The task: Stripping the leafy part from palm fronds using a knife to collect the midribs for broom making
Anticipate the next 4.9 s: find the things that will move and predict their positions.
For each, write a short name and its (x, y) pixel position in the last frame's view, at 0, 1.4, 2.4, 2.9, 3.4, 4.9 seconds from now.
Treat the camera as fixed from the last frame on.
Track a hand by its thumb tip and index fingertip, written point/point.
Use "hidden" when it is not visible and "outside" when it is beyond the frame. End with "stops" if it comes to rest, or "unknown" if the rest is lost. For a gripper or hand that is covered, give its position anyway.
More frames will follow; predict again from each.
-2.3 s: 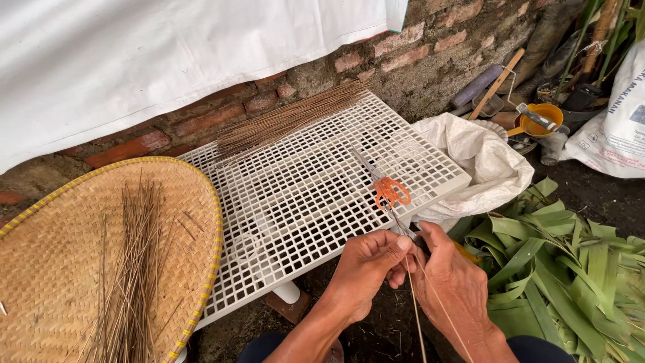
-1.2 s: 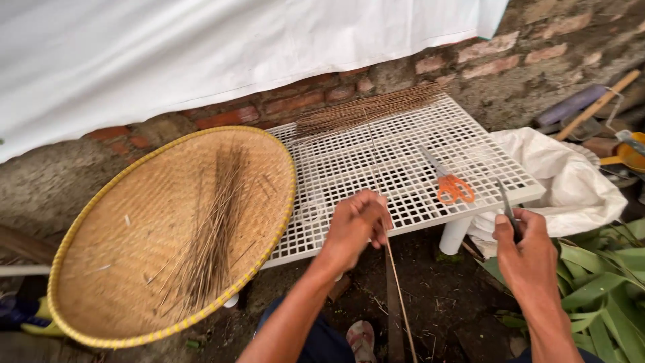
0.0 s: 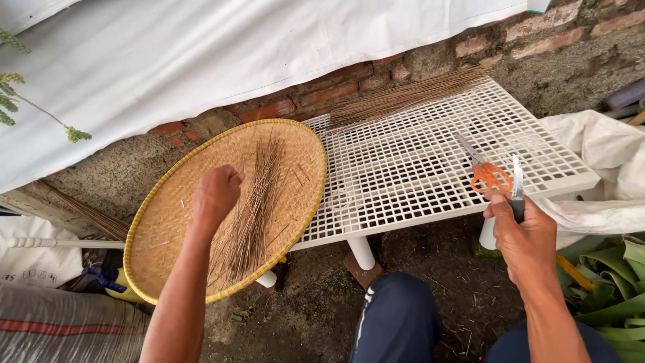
small knife with black handle: (517, 190) (499, 200) (480, 203) (486, 204) (493, 204) (487, 210)
thin palm midrib: hidden hidden (399, 240) (409, 247) (416, 249) (431, 238)
left hand: (239, 174)/(237, 189) (289, 187)/(294, 187) (372, 229)/(369, 240) (239, 174)/(237, 181) (295, 197)/(294, 191) (256, 257)/(257, 258)
right hand: (497, 195)/(487, 192) (474, 210)/(469, 205) (448, 208)/(442, 201) (456, 206)/(452, 200) (463, 206)/(457, 199) (455, 215)/(447, 210)

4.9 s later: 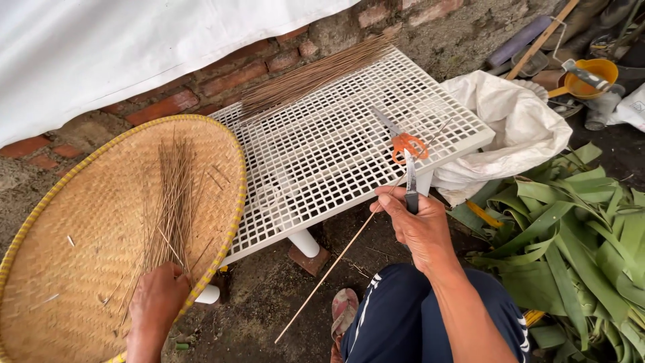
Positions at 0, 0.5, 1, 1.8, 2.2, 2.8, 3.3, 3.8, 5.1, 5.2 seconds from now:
small knife with black handle: (411, 186) (416, 185) (413, 183) (420, 182) (427, 170) (447, 156) (437, 167) (429, 165) (451, 163) (464, 166)
thin palm midrib: (365, 224) (369, 222) (366, 219) (367, 209) (377, 193) (401, 167) (407, 164) (395, 162) (415, 177) (415, 182)
left hand: (183, 284)/(184, 285) (159, 292)/(166, 284) (241, 263)/(227, 251) (281, 278)/(287, 271) (363, 206)/(367, 212) (381, 167)/(385, 170) (374, 164)/(378, 169) (380, 166)/(384, 169) (404, 192)/(402, 193) (405, 189)/(405, 190)
right hand: (383, 197)/(375, 192) (387, 196)/(381, 190) (385, 194)/(379, 189) (394, 192)/(384, 187) (395, 183)/(389, 176) (412, 165)/(411, 156) (411, 174)/(407, 173) (395, 171)/(393, 167) (423, 175)/(421, 177) (425, 173)/(426, 173)

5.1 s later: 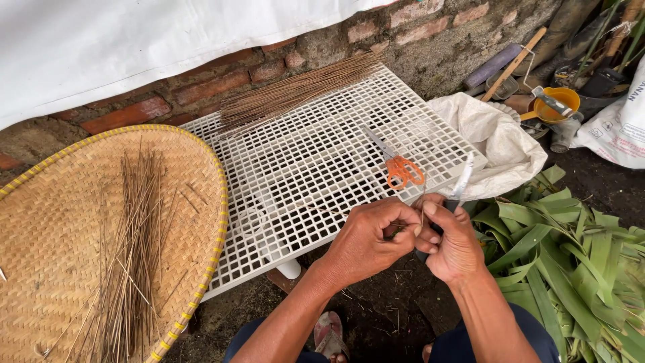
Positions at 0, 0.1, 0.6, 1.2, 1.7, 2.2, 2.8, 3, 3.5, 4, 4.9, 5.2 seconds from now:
small knife with black handle: (457, 194) (472, 199) (494, 197) (456, 197) (471, 203) (471, 208) (458, 211) (459, 211) (452, 225) (449, 234) (438, 226) (426, 241)
thin palm midrib: (422, 210) (422, 215) (493, 171) (444, 144) (456, 147) (451, 157) (444, 169) (442, 182) (427, 203) (410, 226) (412, 234) (414, 241)
left hand: (414, 228)/(413, 230) (413, 224)/(414, 225) (330, 200)/(358, 184) (116, 235)/(101, 217) (171, 301)/(111, 286) (127, 275)/(109, 282) (409, 254)/(408, 232) (415, 242)/(411, 248) (373, 222)/(375, 227) (407, 226)/(407, 226) (412, 236)/(413, 235) (411, 241)/(411, 241)
right hand: (427, 206)/(424, 207) (431, 205)/(431, 204) (450, 192)/(455, 200) (419, 202)/(422, 203) (432, 206)/(435, 209) (433, 215)/(434, 211) (420, 221)/(425, 231) (421, 223)/(423, 225) (422, 228)/(418, 227) (415, 241)/(409, 229) (448, 245)/(421, 225) (438, 263)/(434, 247)

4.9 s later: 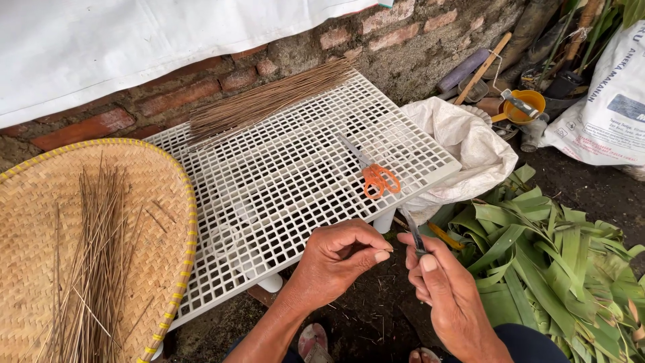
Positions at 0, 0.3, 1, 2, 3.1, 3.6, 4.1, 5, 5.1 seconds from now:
small knife with black handle: (416, 238) (404, 254) (401, 257) (404, 260) (405, 275) (403, 271) (407, 263) stops
thin palm midrib: (389, 250) (392, 258) (396, 261) (401, 265) stops
left hand: (390, 252)/(390, 251) (388, 257)/(388, 257) (392, 257)/(392, 265) (394, 259)/(395, 262) (394, 265)/(395, 271) (396, 263)/(392, 270) stops
right hand: (426, 259)/(399, 237) (417, 278)/(412, 261) (413, 282)/(412, 261) (416, 284)/(413, 263) (410, 285)/(403, 269) (410, 281)/(401, 279) (417, 285)/(414, 265) (415, 283)/(402, 276) (412, 279)/(398, 282)

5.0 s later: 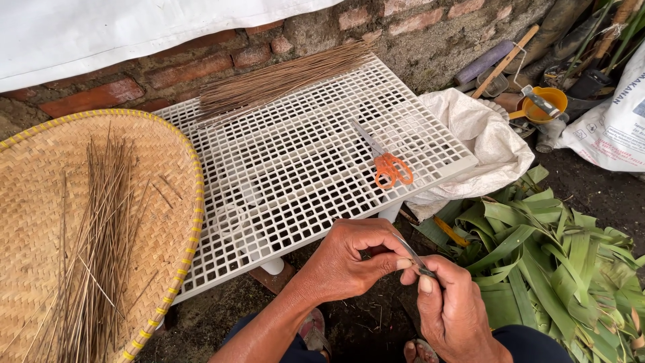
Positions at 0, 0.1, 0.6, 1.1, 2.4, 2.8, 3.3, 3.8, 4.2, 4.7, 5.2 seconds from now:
small knife with black handle: (416, 260) (416, 260) (414, 261) (410, 256) (413, 245) (436, 240) (423, 241) (417, 233) (497, 192) (453, 209) (452, 212)
thin palm midrib: (415, 264) (415, 264) (414, 265) (416, 264) (440, 257) (451, 247) (424, 244) (419, 260) (440, 305) (81, 289) hidden
left hand: (412, 255)/(410, 265) (411, 256)/(410, 266) (410, 254)/(407, 266) (409, 256)/(410, 264) (413, 245)/(406, 258) (403, 240)/(402, 240) (415, 252)/(396, 186) (421, 251)/(429, 267) (440, 303)/(439, 316) (58, 266)/(67, 290) (202, 186)/(190, 187)
right hand: (426, 280)/(412, 271) (423, 276)/(407, 277) (422, 276)/(405, 274) (419, 277)/(420, 261) (420, 270)/(425, 246) (442, 266)/(445, 250) (429, 265)/(442, 242) (422, 254)/(446, 229) (491, 196)/(508, 186) (456, 224)/(464, 211) (455, 233)/(461, 216)

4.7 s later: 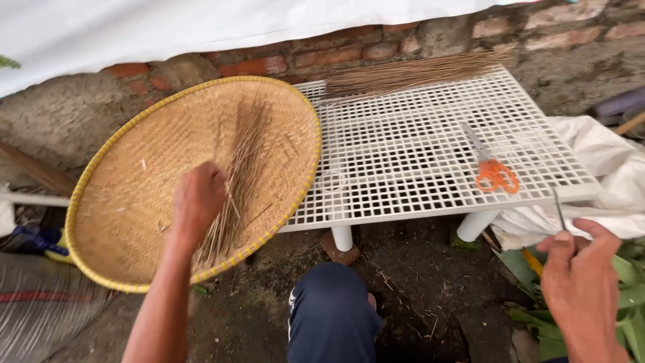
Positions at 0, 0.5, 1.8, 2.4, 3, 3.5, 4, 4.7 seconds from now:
small knife with black handle: (562, 222) (561, 225) (495, 235) (548, 234) (476, 243) (496, 257) (511, 269) (617, 250)
thin palm midrib: hidden hidden (413, 64) (436, 78) (421, 123) (420, 161) (402, 163) (411, 134)
left hand: (220, 176)/(220, 194) (326, 146)/(315, 145) (388, 79)/(396, 67) (440, 101)/(442, 99) (427, 147)/(430, 148) (406, 133)/(411, 129) (388, 118)/(390, 113) (494, 187)/(511, 194)
right hand: (562, 236)/(575, 228) (559, 245)/(570, 234) (495, 246)/(505, 238) (531, 240)/(519, 236) (453, 255)/(443, 260) unknown

